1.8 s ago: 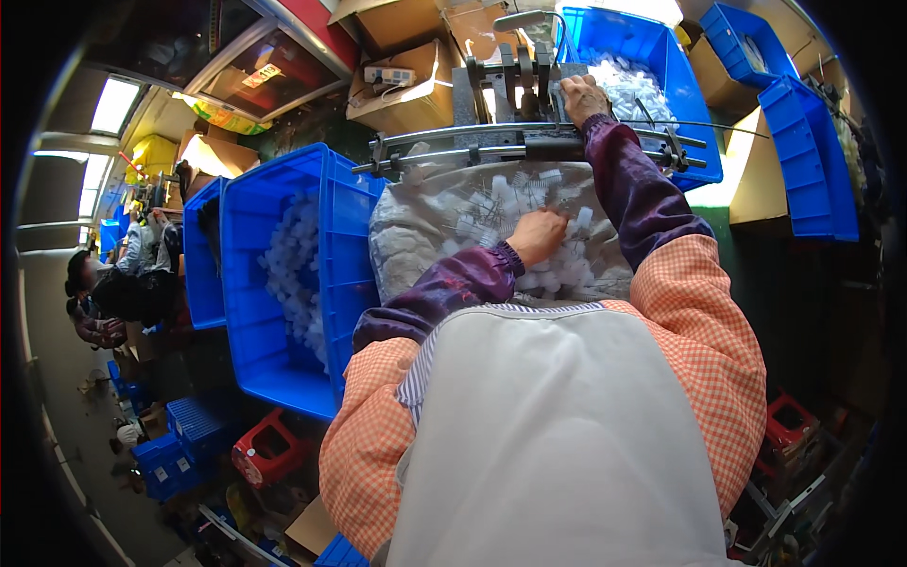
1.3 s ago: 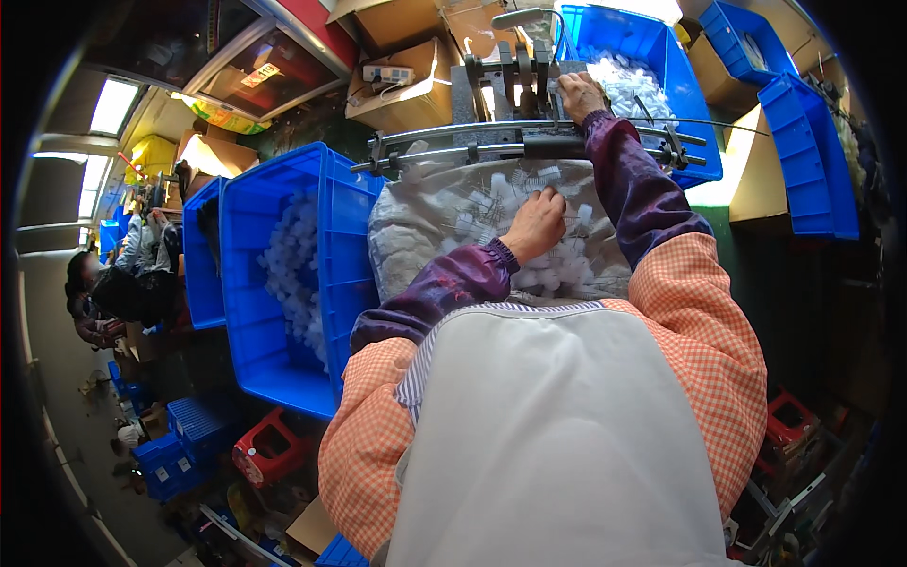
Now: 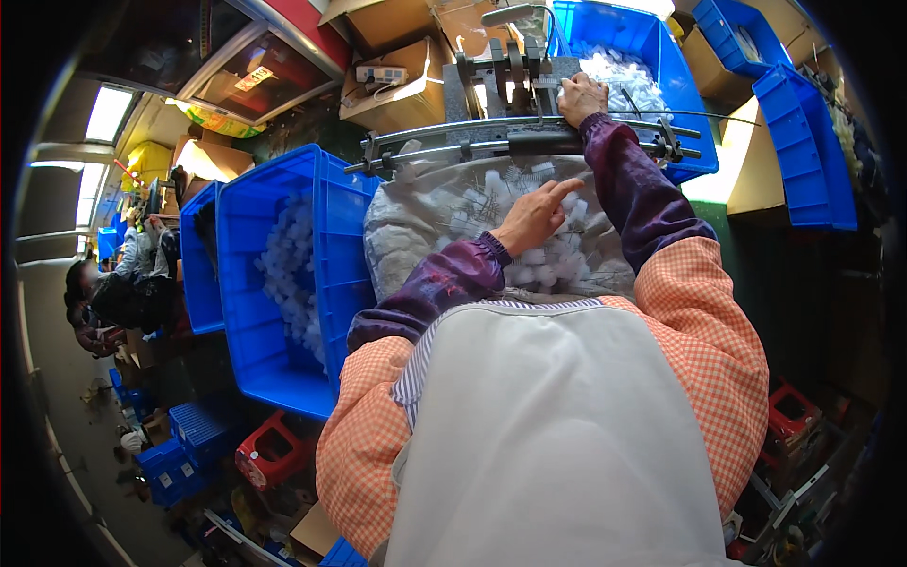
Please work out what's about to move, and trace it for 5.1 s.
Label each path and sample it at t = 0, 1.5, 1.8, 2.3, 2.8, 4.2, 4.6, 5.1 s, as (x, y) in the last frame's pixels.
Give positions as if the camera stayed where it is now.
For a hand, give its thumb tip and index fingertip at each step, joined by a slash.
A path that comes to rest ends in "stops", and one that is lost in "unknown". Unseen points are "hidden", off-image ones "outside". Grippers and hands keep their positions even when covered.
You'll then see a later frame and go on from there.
sliding machine carriage with black bar: (543, 143) (550, 142) (550, 142) (498, 145) (554, 144) (551, 144) (552, 144) (502, 145)
small white plastic piece: (568, 203) (549, 84) (557, 84) (519, 87) (564, 83) hidden hidden hidden
small white plastic piece: hidden hidden hidden hidden (564, 186) (550, 85) (557, 84) (522, 86)
left hand: (562, 209)/(573, 193) (546, 224)/(548, 219) (538, 228)/(546, 225) (555, 212)/(555, 205) (559, 200)/(561, 188) (584, 219)/(588, 205) (585, 219)/(588, 205) (586, 214)/(590, 196)
right hand: (561, 93)/(565, 87) (553, 83)/(551, 78) (568, 93)/(572, 84) (528, 93)/(535, 87) (575, 89)/(576, 83) (555, 86)/(553, 81) (561, 86)/(564, 77) (530, 94)/(536, 89)

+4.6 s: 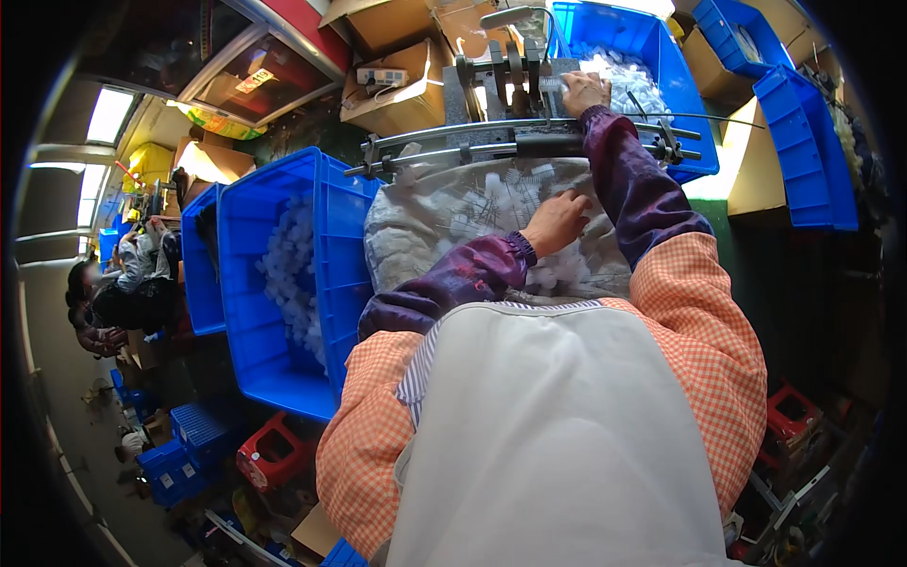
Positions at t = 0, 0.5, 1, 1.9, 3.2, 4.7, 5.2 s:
sliding machine carriage with black bar: (550, 146) (501, 149) (551, 146) (551, 147) (501, 148) (550, 146) (552, 146)
small white plastic piece: (554, 86) (520, 89) (565, 85) hidden hidden hidden hidden
small white plastic piece: hidden hidden (576, 201) (552, 88) (520, 88) hidden hidden
left hand: (584, 221)/(587, 207) (585, 217)/(588, 198) (579, 201)/(578, 192) (553, 241)/(559, 225) (563, 210)/(569, 202) (540, 237)/(542, 223) (525, 231)/(533, 224)
right hand: (559, 88)/(561, 79) (528, 96)/(534, 92) (574, 91)/(574, 86) (556, 88)/(555, 82) (529, 97)/(535, 89) (553, 87)/(553, 83) (563, 89)/(567, 82)

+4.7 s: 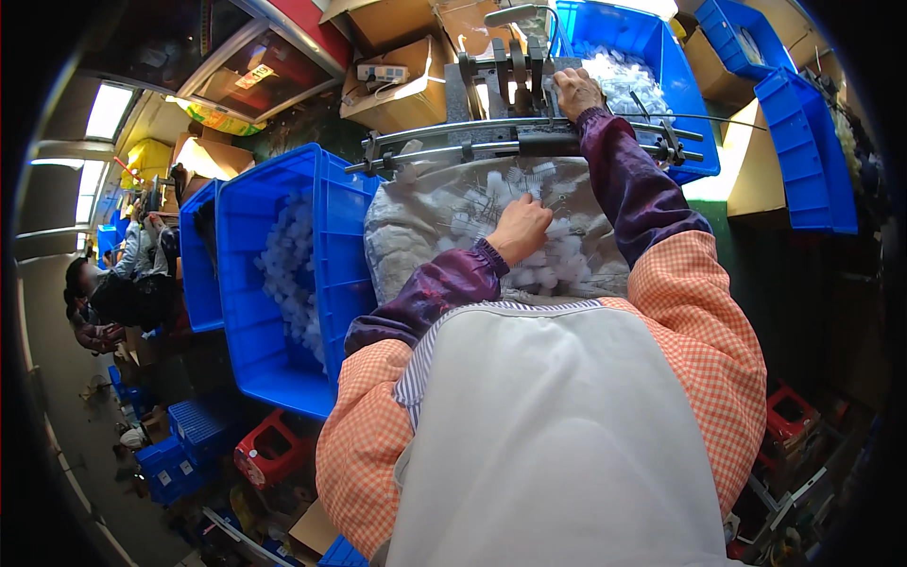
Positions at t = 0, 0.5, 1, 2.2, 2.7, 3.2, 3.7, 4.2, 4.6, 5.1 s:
sliding machine carriage with black bar: (553, 145) (555, 145) (501, 147) (553, 145) (553, 145) (553, 145) (553, 145) (536, 145) (525, 146) (556, 145)
small white plastic piece: (553, 86) (561, 85) (522, 88) hidden hidden hidden hidden hidden hidden hidden
small white plastic piece: hidden hidden (552, 197) (566, 90) (553, 85) (553, 84) (551, 84) (543, 85) (536, 85) (614, 56)
small white plastic piece: hidden hidden hidden hidden hidden hidden hidden hidden (562, 204) (567, 175)
left hand: (541, 236)/(544, 222) (527, 229)/(535, 223) (542, 211)/(546, 201) (564, 235)/(558, 207) (551, 242)/(549, 230) (567, 234)/(571, 218) (573, 220)/(577, 199) (571, 216)/(581, 205) (564, 204)/(569, 193) (559, 182)/(555, 168)
right hand: (558, 86)/(557, 82) (567, 88)/(572, 81) (531, 96)/(537, 89) (563, 93)/(563, 84) (557, 87)/(557, 80) (557, 87)/(559, 81) (553, 85)/(553, 78) (551, 97)/(559, 87) (545, 95)/(551, 88) (618, 70)/(626, 58)

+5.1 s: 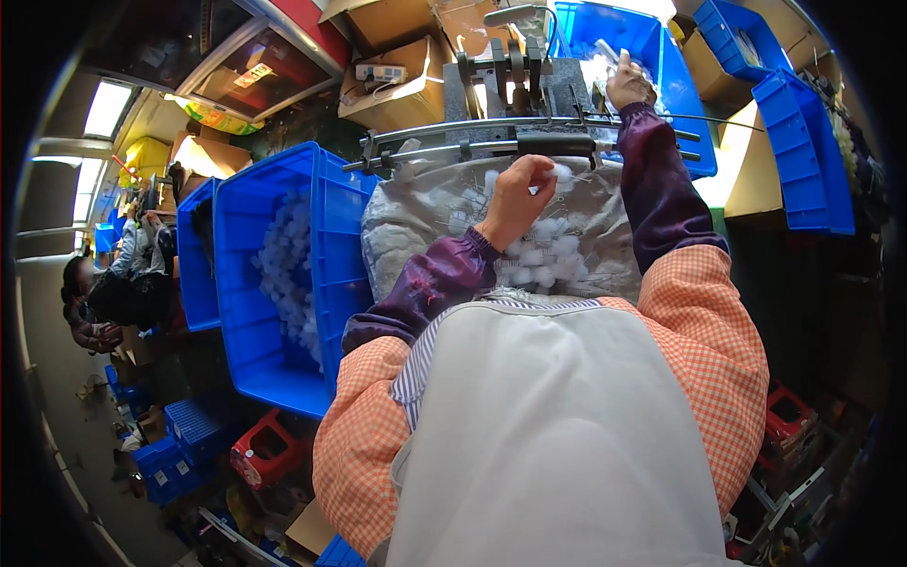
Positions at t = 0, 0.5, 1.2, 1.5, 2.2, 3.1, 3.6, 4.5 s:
small white plastic piece: (561, 173) (558, 88) (549, 85) (550, 84) (556, 83) hidden hidden hidden
small white plastic piece: hidden hidden hidden hidden (541, 194) (548, 87) stops
left hand: (554, 181)/(550, 167) (541, 202)/(527, 191) (528, 216)/(531, 215) (533, 212)/(540, 208) (534, 207)/(556, 192) (548, 242)/(549, 228) (542, 235)/(546, 234) (563, 222)/(570, 197)
right hand: (611, 69)/(620, 58) (561, 91)/(560, 84) (557, 86)/(560, 81) (561, 97)/(567, 87) (568, 89)/(568, 81) (553, 86)/(552, 81) (546, 86)/(545, 81) (555, 96)/(562, 86)

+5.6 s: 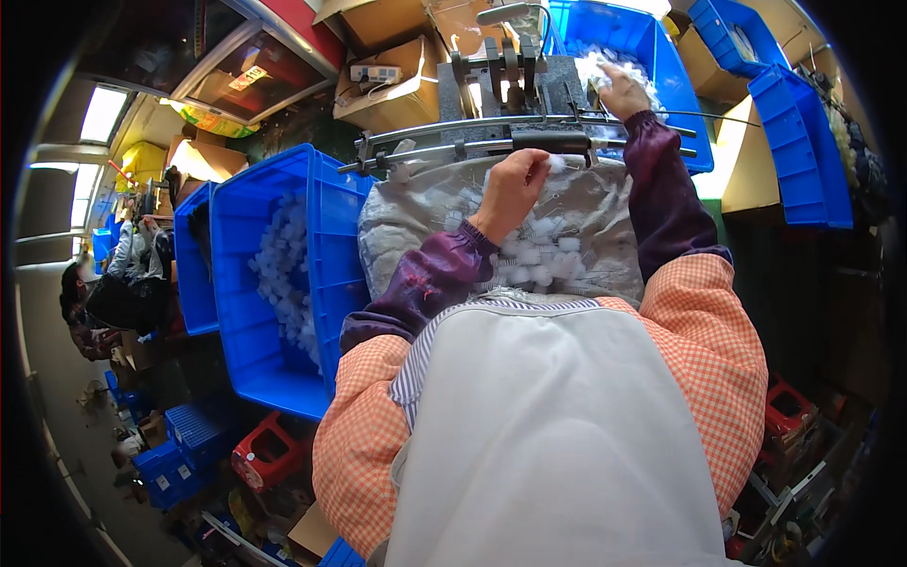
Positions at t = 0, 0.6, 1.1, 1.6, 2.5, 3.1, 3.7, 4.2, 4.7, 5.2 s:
sliding machine carriage with black bar: (548, 142) (548, 142) (548, 142) (523, 142) (548, 142) (548, 142) (548, 142) (545, 143) (514, 143) (547, 142)
small white plastic piece: (556, 164) (547, 85) (546, 84) (533, 83) (602, 55) hidden hidden hidden hidden hidden
small white plastic piece: hidden hidden hidden hidden (554, 187) (558, 87) (543, 82) (549, 83) (524, 83) (595, 69)
left hand: (547, 167)/(545, 156) (545, 242)/(548, 227) (541, 235)/(546, 224) (538, 230)/(547, 223) (555, 195)/(554, 191) (534, 202)/(514, 189) (519, 215)/(520, 209) (527, 212)/(529, 204) (537, 204)/(546, 194) (544, 182)/(545, 177)
right hand: (593, 87)/(594, 70) (555, 85)/(552, 79) (549, 84)/(550, 77) (540, 93)/(547, 85) (602, 68)/(612, 55) (556, 92)/(556, 85) (543, 82)/(540, 77) (559, 95)/(565, 85) (535, 94)/(540, 85) (596, 77)/(600, 66)

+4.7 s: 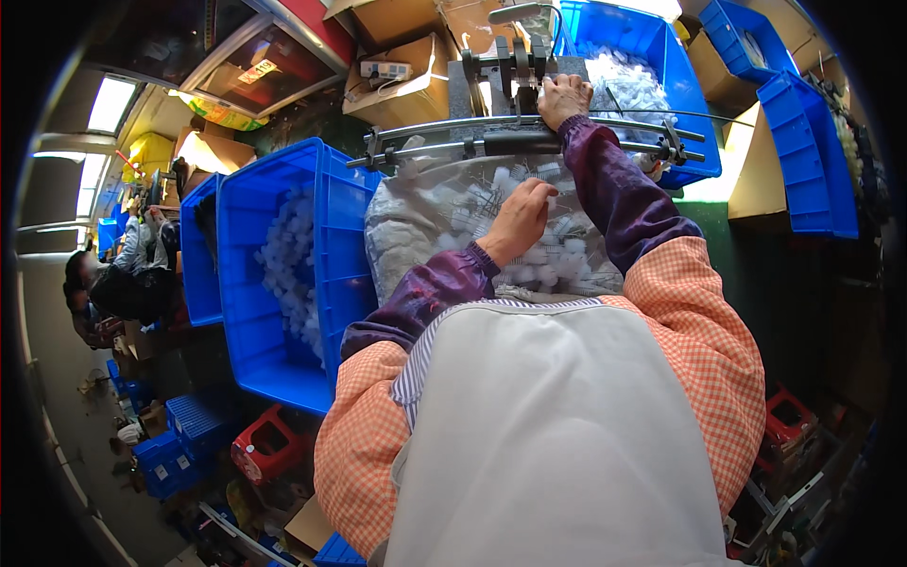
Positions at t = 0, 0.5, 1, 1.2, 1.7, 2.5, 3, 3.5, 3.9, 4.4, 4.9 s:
sliding machine carriage with black bar: (522, 143) (555, 142) (555, 142) (555, 142) (555, 142) (502, 143) (557, 144) (555, 142) (555, 142) (555, 142) (532, 143)
small white plastic piece: (533, 84) (603, 71) hidden hidden hidden hidden hidden hidden hidden hidden hidden
small white plastic piece: (551, 200) (560, 185) (565, 105) (554, 85) (550, 83) (522, 85) (565, 83) hidden hidden hidden hidden
small white plastic piece: hidden hidden hidden hidden hidden hidden (564, 179) (563, 152) (558, 85) (553, 83) (543, 82)
left hand: (544, 205)/(553, 194) (551, 182)/(552, 177) (543, 185)/(547, 175) (538, 208)/(542, 203) (542, 206)/(554, 198) (569, 209)/(577, 194) (557, 187)/(557, 172) (550, 162)/(544, 148) (526, 191)/(515, 179) (522, 203)/(522, 192) (549, 201)/(562, 188)
right hand: (543, 94)/(548, 85) (604, 79)/(609, 68) (569, 113)/(564, 105) (559, 86)/(560, 81) (550, 84)/(551, 80) (534, 92)/(541, 86) (575, 90)/(580, 87) (565, 145)/(549, 131) (562, 85)/(563, 78) (554, 81)/(555, 76) (550, 93)/(557, 86)

